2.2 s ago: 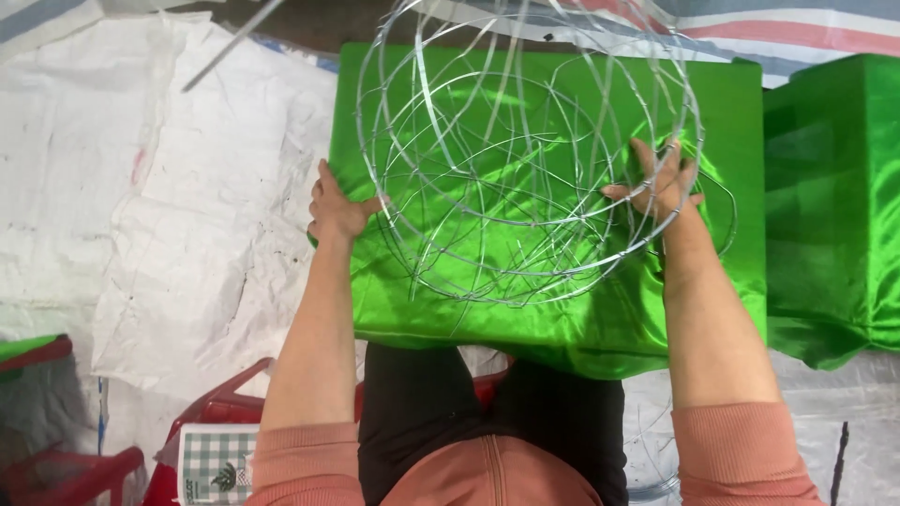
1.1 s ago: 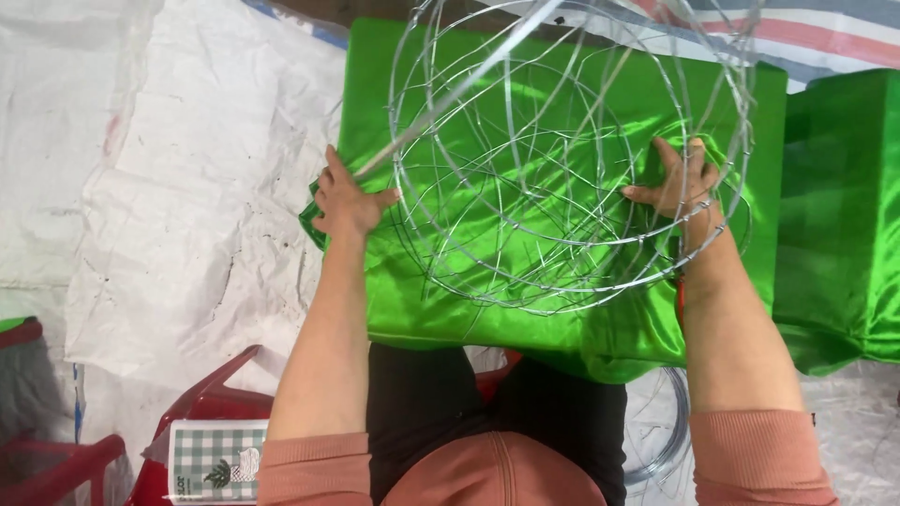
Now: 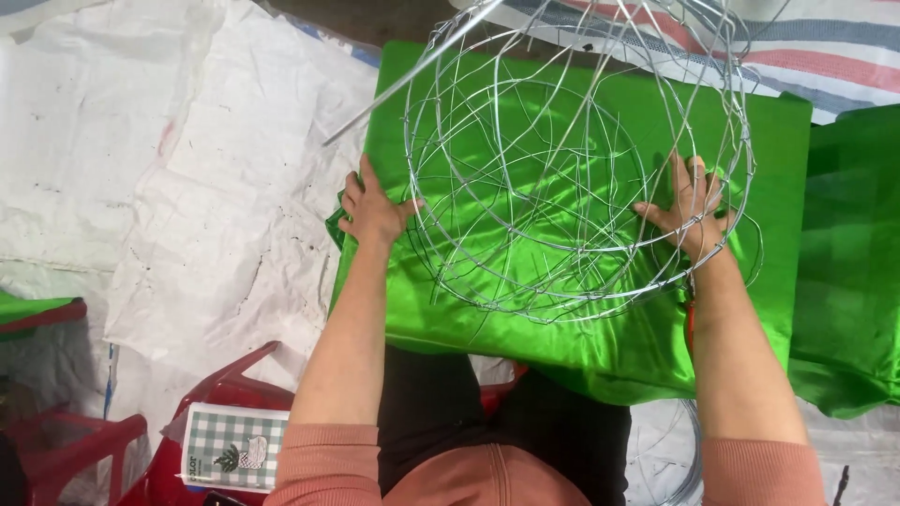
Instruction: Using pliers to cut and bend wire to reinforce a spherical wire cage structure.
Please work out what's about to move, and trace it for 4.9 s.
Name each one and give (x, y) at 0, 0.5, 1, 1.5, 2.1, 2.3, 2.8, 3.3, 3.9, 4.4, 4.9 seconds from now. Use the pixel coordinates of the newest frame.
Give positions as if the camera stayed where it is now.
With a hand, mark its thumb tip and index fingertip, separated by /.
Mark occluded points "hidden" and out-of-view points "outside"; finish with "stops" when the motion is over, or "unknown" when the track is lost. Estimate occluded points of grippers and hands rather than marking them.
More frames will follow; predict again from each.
spherical wire cage: (574, 157) (574, 157) (566, 146) (578, 167) (554, 194) (556, 205) (551, 216) (586, 227) (566, 191) (565, 186) (598, 169)
left hand: (422, 204)/(362, 157) (421, 202)/(360, 157) (390, 154)/(354, 108) (411, 152)/(391, 99) (462, 292)/(471, 275) (461, 348)/(465, 314) (351, 283)/(337, 236) (462, 292)/(449, 212) (366, 251)/(370, 238) (401, 195)/(392, 174) (417, 200)/(390, 158)
right hand: (635, 208)/(675, 152) (630, 201)/(665, 153) (701, 212)/(722, 189) (759, 221)/(728, 198) (772, 110)/(726, 88) (766, 123)/(728, 109) (715, 297)/(730, 265) (790, 197)/(762, 165) (746, 208)/(745, 186) (688, 248)/(694, 232) (661, 170)/(688, 139)

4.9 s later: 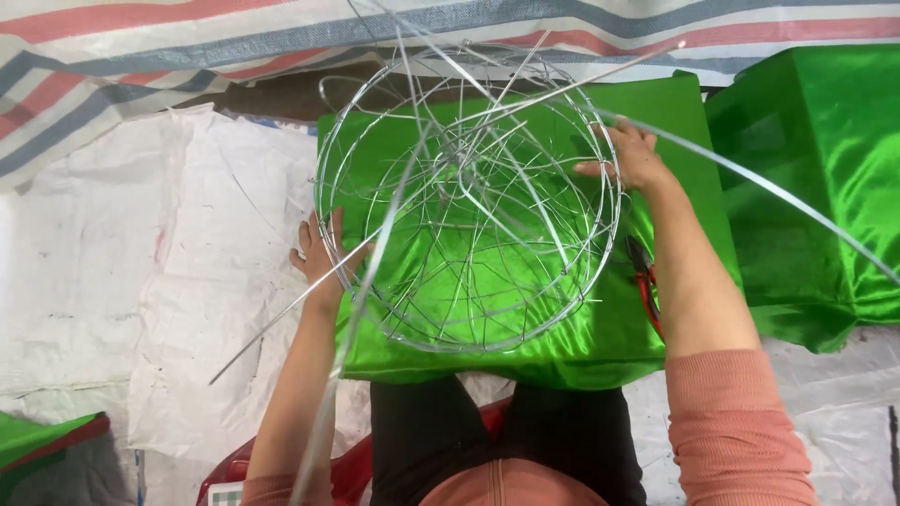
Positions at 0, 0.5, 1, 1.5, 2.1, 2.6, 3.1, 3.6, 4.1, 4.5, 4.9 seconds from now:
left hand: (370, 243)/(338, 212) (372, 249)/(318, 209) (372, 245)/(311, 207) (369, 244)/(313, 210) (370, 244)/(313, 217) (369, 245)/(309, 216) (373, 236)/(315, 203) (344, 225)/(342, 211) (374, 227)/(317, 198) stops
right hand: (574, 165)/(593, 132) (541, 163)/(565, 120) (542, 168)/(558, 122) (543, 152)/(563, 126) (533, 164)/(561, 120) (539, 163)/(562, 118) (540, 161)/(566, 110) (547, 157)/(572, 104) (547, 160)/(571, 113) stops

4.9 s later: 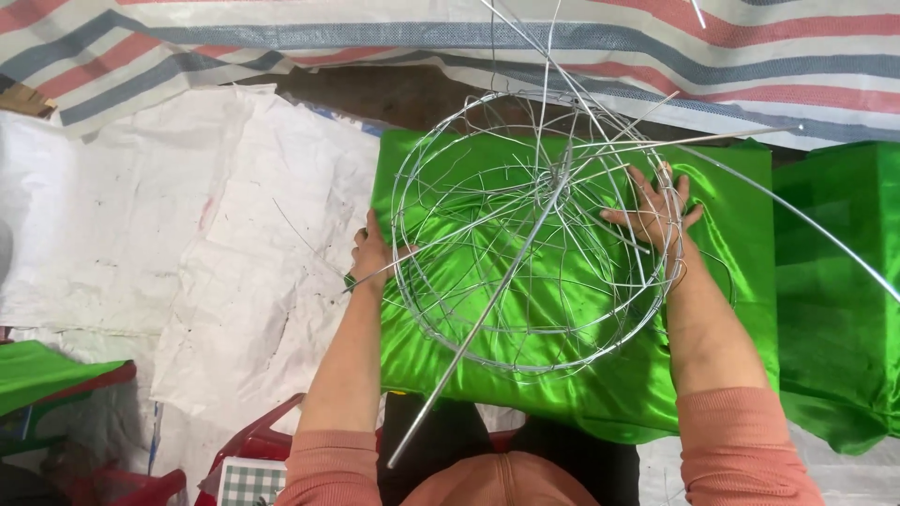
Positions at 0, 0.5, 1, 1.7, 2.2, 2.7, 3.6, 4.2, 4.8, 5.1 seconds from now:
spherical wire cage: (536, 232) (536, 232) (536, 232) (536, 232) (536, 232) (533, 241) (525, 281) (517, 282) (535, 240) (535, 240)
left hand: (414, 252)/(370, 212) (413, 252)/(368, 211) (418, 250)/(369, 211) (411, 252)/(369, 210) (419, 245)/(372, 204) (375, 237)/(350, 197) (441, 357)/(440, 337) (442, 356)/(437, 328) (409, 370)/(408, 348) (400, 335)/(394, 318)
right hand: (599, 214)/(632, 170) (603, 211)/(634, 173) (600, 212)/(633, 170) (601, 213)/(628, 165) (604, 206)/(633, 161) (632, 219)/(655, 171) (648, 396)/(665, 380) (523, 392)/(515, 379) (727, 339)/(752, 319) (715, 272)/(724, 249)

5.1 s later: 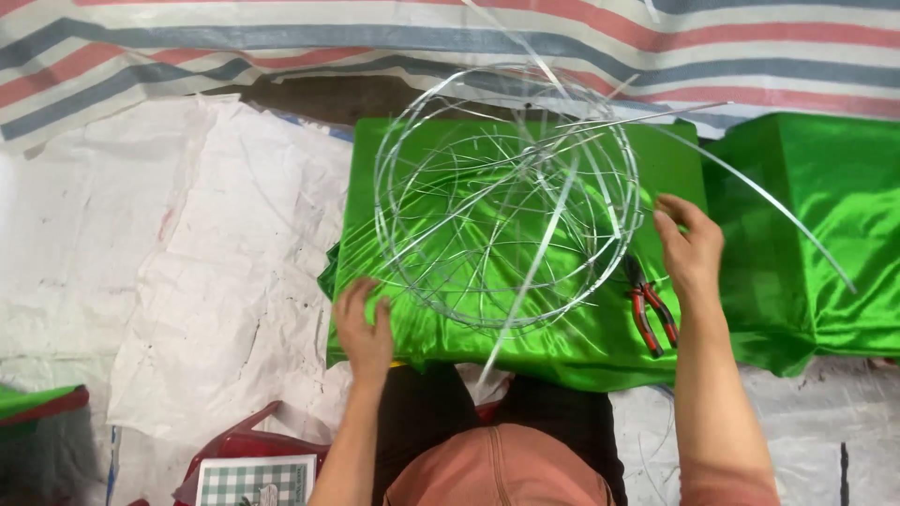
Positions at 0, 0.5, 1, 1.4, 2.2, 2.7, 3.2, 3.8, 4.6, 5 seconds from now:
spherical wire cage: (508, 194) (508, 194) (508, 194) (508, 194) (519, 176) (521, 177) (522, 176) (524, 180) (534, 163) (535, 170)
left hand: (386, 298)/(379, 282) (405, 288)/(372, 251) (408, 281)/(369, 242) (410, 278)/(369, 236) (400, 247)/(387, 216) (403, 248)/(398, 216) (400, 254)/(397, 227) (404, 245)/(396, 218) (433, 288)/(446, 281) (440, 295)/(446, 287)
right hand: (659, 218)/(664, 198) (586, 182)/(596, 164) (561, 180)/(579, 149) (558, 187)/(570, 154) (587, 187)/(581, 174) (582, 190)/(579, 169) stops

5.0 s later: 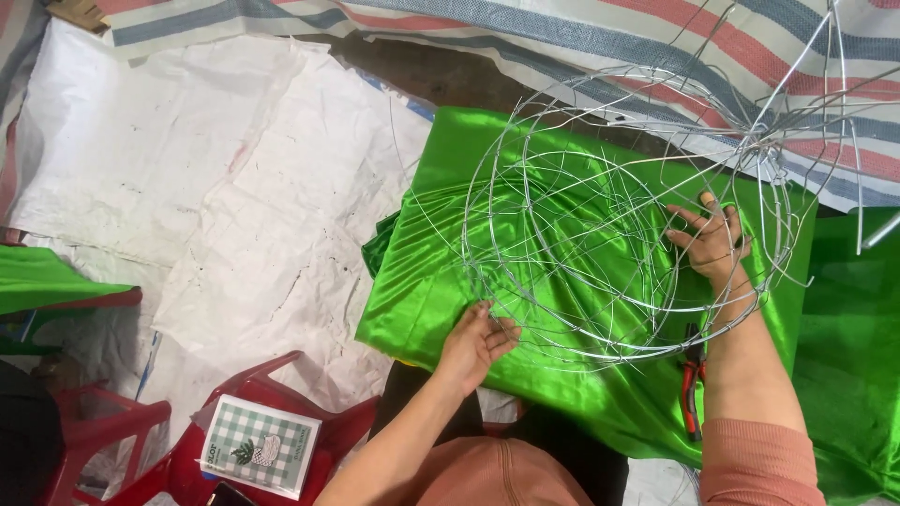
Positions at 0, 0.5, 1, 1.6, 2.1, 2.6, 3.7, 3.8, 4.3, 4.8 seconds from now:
spherical wire cage: (630, 218) (608, 220) (582, 269) (582, 269) (582, 269) (582, 269) (647, 228) (636, 219) (594, 219) (594, 219)
left hand: (485, 311)/(492, 303) (494, 344)/(487, 317) (470, 347)/(468, 323) (380, 324)/(370, 313) (346, 354)/(343, 352) (450, 346)/(429, 312) (481, 366)/(475, 337) (481, 376)/(478, 344) (505, 419)/(513, 396) (501, 415)/(507, 395)
right hand: (667, 231)/(673, 205) (686, 230)/(698, 207) (712, 358)/(734, 341) (610, 389)/(620, 363) (611, 407)/(618, 375) (617, 454)/(635, 446) (861, 271)/(832, 285) (801, 266)/(800, 255) (614, 270)/(612, 256) (709, 406)/(718, 396)

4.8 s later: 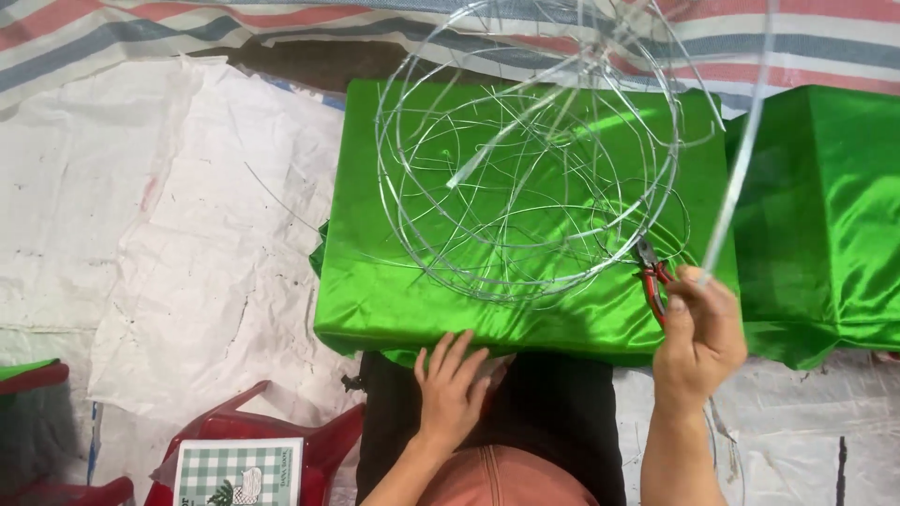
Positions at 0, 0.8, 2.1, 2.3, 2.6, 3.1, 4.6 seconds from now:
spherical wire cage: (529, 148) (515, 127) (543, 191) (493, 201) (483, 205) (472, 203) (422, 221)
left hand: (485, 376)/(486, 353) (455, 235)/(450, 232) (387, 285)/(382, 263) (370, 276)/(364, 259) (363, 282)/(364, 263) (336, 290)/(344, 265) (473, 201)/(475, 203)
right hand: (674, 296)/(680, 282) (675, 135)/(674, 122) (556, 239)/(539, 227) (552, 241)/(539, 239) (560, 259)/(545, 254) (544, 274)/(532, 270) (532, 297)/(521, 281)

